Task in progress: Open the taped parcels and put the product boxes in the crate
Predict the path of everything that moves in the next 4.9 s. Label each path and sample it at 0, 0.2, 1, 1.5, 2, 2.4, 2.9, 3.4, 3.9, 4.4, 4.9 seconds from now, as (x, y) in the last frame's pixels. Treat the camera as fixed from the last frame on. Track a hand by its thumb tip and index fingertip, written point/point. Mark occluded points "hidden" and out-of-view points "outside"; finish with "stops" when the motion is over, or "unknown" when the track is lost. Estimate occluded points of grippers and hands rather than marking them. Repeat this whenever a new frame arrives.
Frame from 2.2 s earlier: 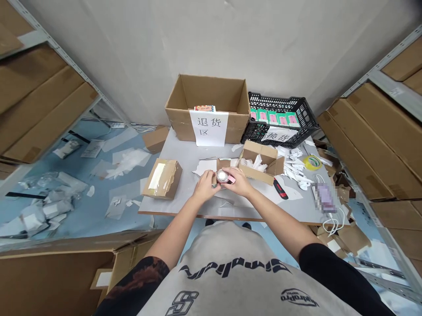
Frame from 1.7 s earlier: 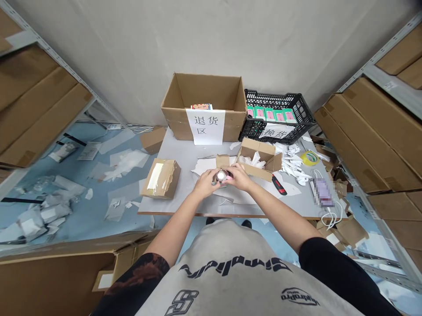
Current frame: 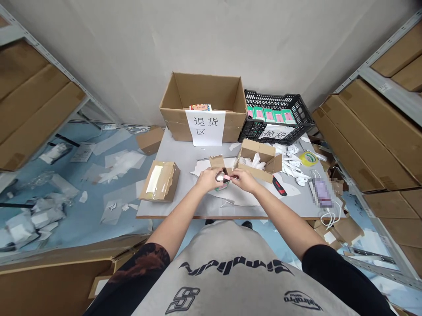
green and pink product box: (220, 184) (221, 184) (223, 181) (223, 179) (221, 179) (223, 179) (223, 179) (221, 182) (253, 154) (286, 111) (255, 105)
left hand: (223, 183)/(223, 172) (224, 183)/(224, 172) (219, 182)/(219, 177) (220, 184)/(221, 179) (221, 185)/(220, 178) (219, 185)/(221, 182) (219, 189)/(221, 181) (218, 180)/(217, 171) (250, 158)/(243, 139) unknown
right hand: (231, 178)/(228, 179) (228, 181)/(227, 183) (230, 176)/(229, 174) (227, 164)/(224, 159) (228, 182)/(223, 178) (229, 183)/(225, 181) (227, 186)/(225, 177) (221, 187)/(223, 176) (255, 157)/(263, 152) (289, 111)/(291, 112) unknown

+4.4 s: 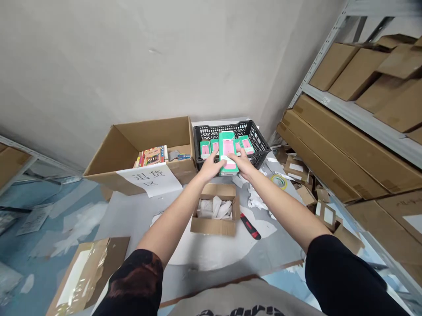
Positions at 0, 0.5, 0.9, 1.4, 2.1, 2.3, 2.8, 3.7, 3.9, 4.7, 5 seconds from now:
green and pink product box: (228, 152) (205, 143) (205, 144) stops
open cardboard box with packing paper: (216, 209) (216, 209) (216, 209) (215, 210) (215, 208) (216, 203) (318, 163) hidden hidden hidden hidden
taped cardboard parcel with white label: (89, 276) (89, 276) (89, 276) (89, 276) (89, 276) (89, 276) (91, 274) (93, 271) (95, 269) (209, 223) (213, 223)

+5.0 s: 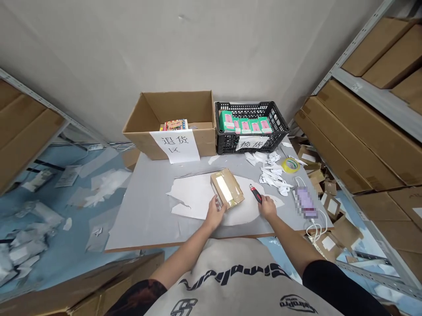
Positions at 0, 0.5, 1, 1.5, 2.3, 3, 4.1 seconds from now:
red and black utility knife: (256, 195) (240, 188) (233, 194) (232, 195) (267, 201) stops
left hand: (225, 203)/(217, 193) (220, 205)/(227, 190) (221, 199)/(226, 191) (221, 201)/(226, 191) (216, 188)/(212, 182) (208, 197)/(206, 196) (208, 197)/(206, 195)
right hand: (259, 202)/(260, 195) (243, 194)/(240, 184) (235, 199)/(231, 187) (236, 199)/(232, 188) (246, 196)/(244, 192) (238, 195)/(238, 191) (239, 193)/(237, 190)

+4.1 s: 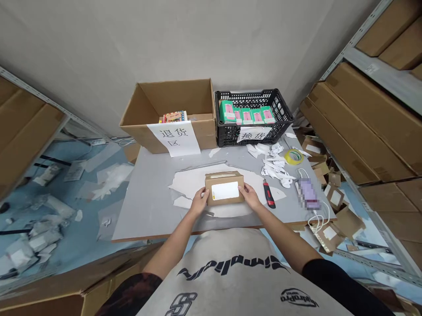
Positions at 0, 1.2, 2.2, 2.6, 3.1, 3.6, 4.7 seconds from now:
taped cardboard parcel with white label: (225, 189) (216, 192) (225, 185) (228, 176) (231, 179) (231, 187) (233, 191)
red and black utility knife: (269, 194) (269, 194) (269, 194) (269, 194) (269, 194) (269, 194) (240, 192)
left hand: (209, 189)/(207, 188) (207, 186)/(204, 183) (218, 189)/(215, 184) (219, 189)/(215, 179) (221, 196)/(218, 181) (224, 195)/(219, 188) (229, 204)/(233, 191)
right hand: (240, 186)/(239, 182) (231, 191)/(230, 191) (234, 187)/(234, 180) (242, 182)/(239, 180) (246, 182)/(245, 187) (246, 187)/(244, 188) (242, 195)/(236, 184)

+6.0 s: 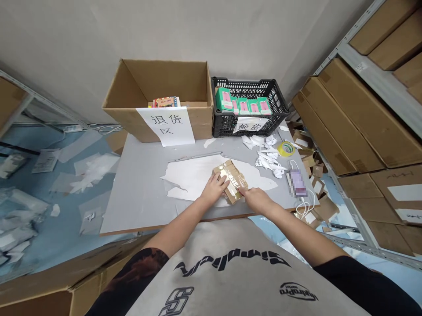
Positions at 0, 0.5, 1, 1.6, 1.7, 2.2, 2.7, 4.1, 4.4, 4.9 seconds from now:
taped cardboard parcel with white label: (230, 181) (230, 181) (231, 181) (220, 183) (217, 182) (211, 182) stops
red and black utility knife: (242, 191) (247, 199) (259, 209) (254, 206) (250, 203) (245, 201) (245, 197) (242, 196) stops
left hand: (225, 193)/(229, 182) (224, 193)/(230, 182) (232, 193)/(240, 192) (223, 197)/(230, 190) (222, 199)/(228, 189) (222, 199)/(224, 186) (222, 180)/(225, 176) (219, 184)/(225, 175) stops
right hand: (246, 198)/(239, 189) (253, 206)/(245, 197) (256, 207)/(249, 197) (249, 202)/(244, 192) (247, 200)/(241, 191) (242, 199)/(236, 190) (243, 194)/(239, 185) (240, 192)/(237, 182) (239, 192)/(236, 183) (239, 196)/(235, 186)

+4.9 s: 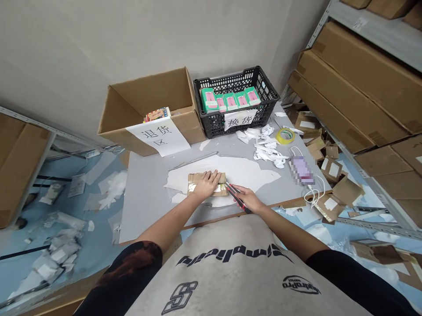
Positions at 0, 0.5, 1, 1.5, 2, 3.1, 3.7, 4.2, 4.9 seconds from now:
red and black utility knife: (237, 197) (238, 194) (236, 195) (239, 195) (229, 180) (232, 194) stops
left hand: (215, 185)/(221, 175) (214, 184)/(220, 175) (215, 183)/(219, 174) (214, 181)/(217, 173) (209, 176)/(199, 167) (210, 203)/(215, 187) (213, 201)/(215, 188) stops
right hand: (236, 194)/(232, 185) (236, 191)/(234, 181) (234, 192)/(231, 183) (237, 191)/(234, 182) (223, 189)/(231, 172) (236, 201)/(226, 189) (237, 198)/(224, 188) (233, 200)/(225, 188) (236, 200)/(224, 190)

